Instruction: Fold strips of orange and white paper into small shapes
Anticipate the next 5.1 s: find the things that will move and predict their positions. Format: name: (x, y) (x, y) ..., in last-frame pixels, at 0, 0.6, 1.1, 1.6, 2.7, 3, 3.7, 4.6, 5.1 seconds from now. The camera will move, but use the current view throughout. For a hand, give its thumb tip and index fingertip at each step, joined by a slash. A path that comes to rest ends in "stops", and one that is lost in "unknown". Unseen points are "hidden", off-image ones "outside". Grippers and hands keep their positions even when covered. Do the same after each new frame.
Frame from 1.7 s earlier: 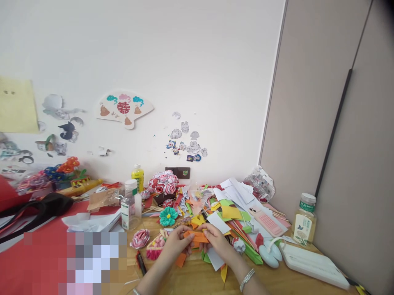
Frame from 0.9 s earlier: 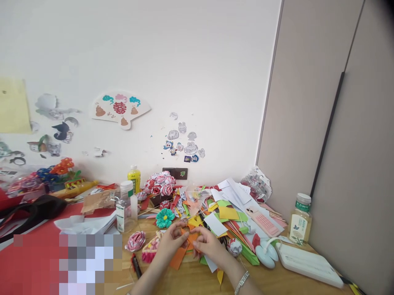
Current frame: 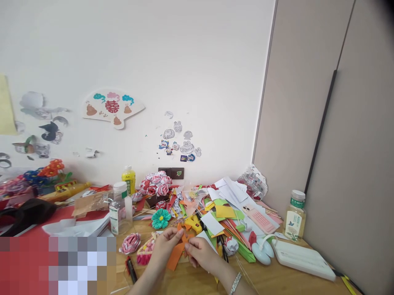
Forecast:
orange paper strip: (184, 237) (183, 238) (182, 233) (185, 228) hidden hidden hidden hidden hidden
white paper strip: (206, 241) (206, 241) (206, 241) (206, 241) (206, 241) (206, 241) (206, 241) (192, 244) (191, 249)
left hand: (187, 231)/(183, 237) (179, 225)/(179, 231) (185, 229)/(180, 236) (177, 223)/(178, 226) (179, 227)/(179, 234) (180, 227)/(180, 234) (189, 230)/(192, 233) (196, 238)/(197, 244) (196, 240)/(194, 251)
right hand: (185, 243)/(187, 256) (185, 246)/(189, 261) (186, 241)/(189, 257) (193, 234)/(193, 249) (214, 230)/(213, 236) (215, 227)/(212, 232) (203, 230)/(198, 228) (196, 230)/(192, 229) unknown

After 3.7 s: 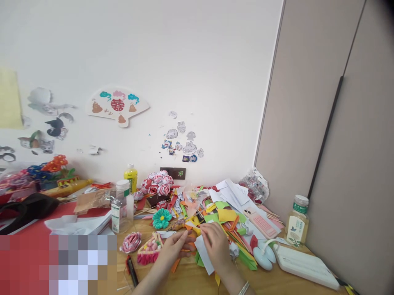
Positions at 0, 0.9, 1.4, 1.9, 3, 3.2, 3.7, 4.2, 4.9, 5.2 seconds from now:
white paper strip: (204, 253) (193, 246) (192, 250) (193, 253) (194, 253) (193, 253) (193, 258) (192, 259) (198, 247) (200, 244)
left hand: (190, 231)/(193, 234) (197, 240)/(198, 246) (197, 241)/(194, 252) (199, 245)/(195, 252) (197, 240)/(196, 251) (197, 240)/(196, 252) (199, 243)/(197, 256) stops

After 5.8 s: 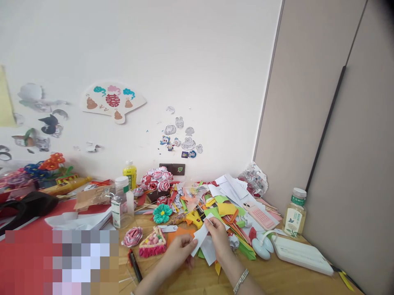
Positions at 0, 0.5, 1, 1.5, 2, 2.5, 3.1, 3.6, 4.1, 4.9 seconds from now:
white paper strip: (200, 238) (193, 249) (195, 238) (190, 238) (192, 242) (189, 245) (189, 244) (189, 250) (189, 251) (186, 248)
left hand: (200, 238)/(195, 251) (198, 237)/(194, 248) (196, 238)/(200, 233) (189, 237)/(193, 240) (192, 233)/(194, 239) (194, 232)/(194, 238) (194, 233)/(190, 244) (195, 236)/(196, 240) (193, 236)/(194, 241) (194, 234)/(194, 237)
right hand: (206, 220)/(207, 229) (198, 227)/(200, 235) (200, 223)/(195, 231) (197, 226)/(192, 229) (195, 230)/(193, 233) (194, 231)/(194, 235) (196, 228)/(196, 233) (196, 228)/(195, 233) (196, 229)/(195, 234) (196, 230)/(197, 241)

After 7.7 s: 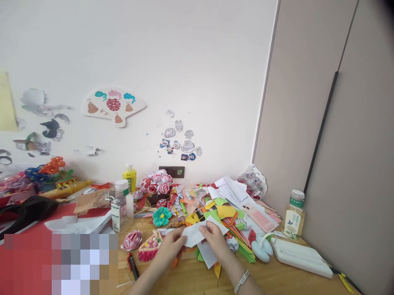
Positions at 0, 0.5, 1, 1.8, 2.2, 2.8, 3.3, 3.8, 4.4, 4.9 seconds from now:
white paper strip: (195, 234) (194, 250) (190, 245) (188, 244) (189, 243) (188, 246) (185, 245) (191, 254) (193, 256) (193, 258)
left hand: (189, 234)/(185, 241) (196, 245)/(191, 252) (194, 240)/(197, 231) (192, 236)/(195, 237) (193, 236)/(195, 239) (192, 238)/(193, 240) (191, 235)/(191, 238) (188, 228)/(191, 238) (191, 233)/(192, 239) (193, 235)/(194, 243)
right hand: (201, 226)/(199, 232) (195, 235)/(193, 232) (199, 228)/(194, 229) (197, 231)/(194, 235) (195, 234)/(196, 236) (195, 234)/(195, 239) (193, 237)/(194, 244) (197, 236)/(197, 244) (197, 237)/(198, 245) (194, 237)/(195, 245)

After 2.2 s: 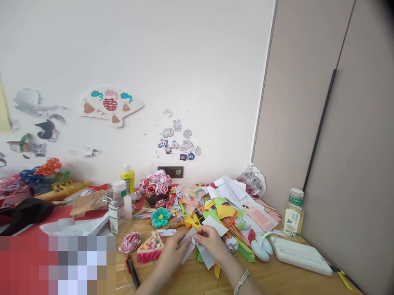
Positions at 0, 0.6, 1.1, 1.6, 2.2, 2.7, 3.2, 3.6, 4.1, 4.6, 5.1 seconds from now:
white paper strip: (188, 244) (187, 247) (184, 246) (191, 256) (192, 258) (192, 260) (192, 260) (192, 261) (192, 263) (185, 229) (191, 234)
left hand: (192, 237)/(194, 240) (192, 239)/(192, 241) (191, 236)/(191, 239) (187, 228)/(190, 239) (190, 234)/(192, 240) (192, 236)/(193, 244) (193, 238)/(190, 244) (193, 240)/(188, 246) (194, 243)/(186, 250) (181, 225)/(176, 229) (186, 231)/(187, 230)
right hand: (194, 235)/(195, 237) (195, 234)/(194, 240) (193, 238)/(193, 245) (197, 237)/(196, 245) (197, 238)/(197, 246) (194, 238)/(195, 245) (192, 240)/(193, 243) (192, 242)/(194, 244) (191, 241)/(192, 244) (197, 229)/(193, 229) (198, 230)/(194, 225)

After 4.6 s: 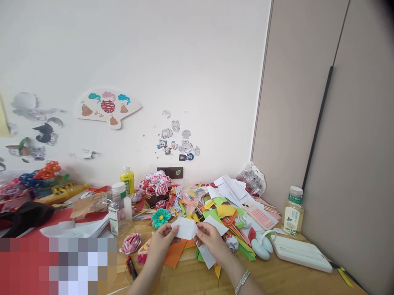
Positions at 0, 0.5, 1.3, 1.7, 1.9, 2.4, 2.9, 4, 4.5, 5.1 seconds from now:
white paper strip: (185, 229) (192, 234) (193, 235) (193, 237) (192, 237) (193, 241) (193, 246) (196, 239) (194, 245) (191, 248)
left hand: (181, 225)/(177, 229) (187, 230)/(188, 229) (187, 230)/(188, 228) (190, 231)/(188, 231) (191, 233)/(190, 232) (190, 236)/(188, 238) (193, 238)/(192, 243) (193, 238)/(195, 233) (194, 241)/(197, 241) (193, 238)/(188, 249)
right hand: (197, 228)/(194, 229) (199, 230)/(194, 224) (202, 227)/(198, 227) (199, 227)/(196, 228) (197, 230)/(195, 230) (196, 232)/(195, 235) (195, 235)/(194, 237) (201, 225)/(202, 233) (198, 228)/(198, 235) (195, 233)/(193, 230)

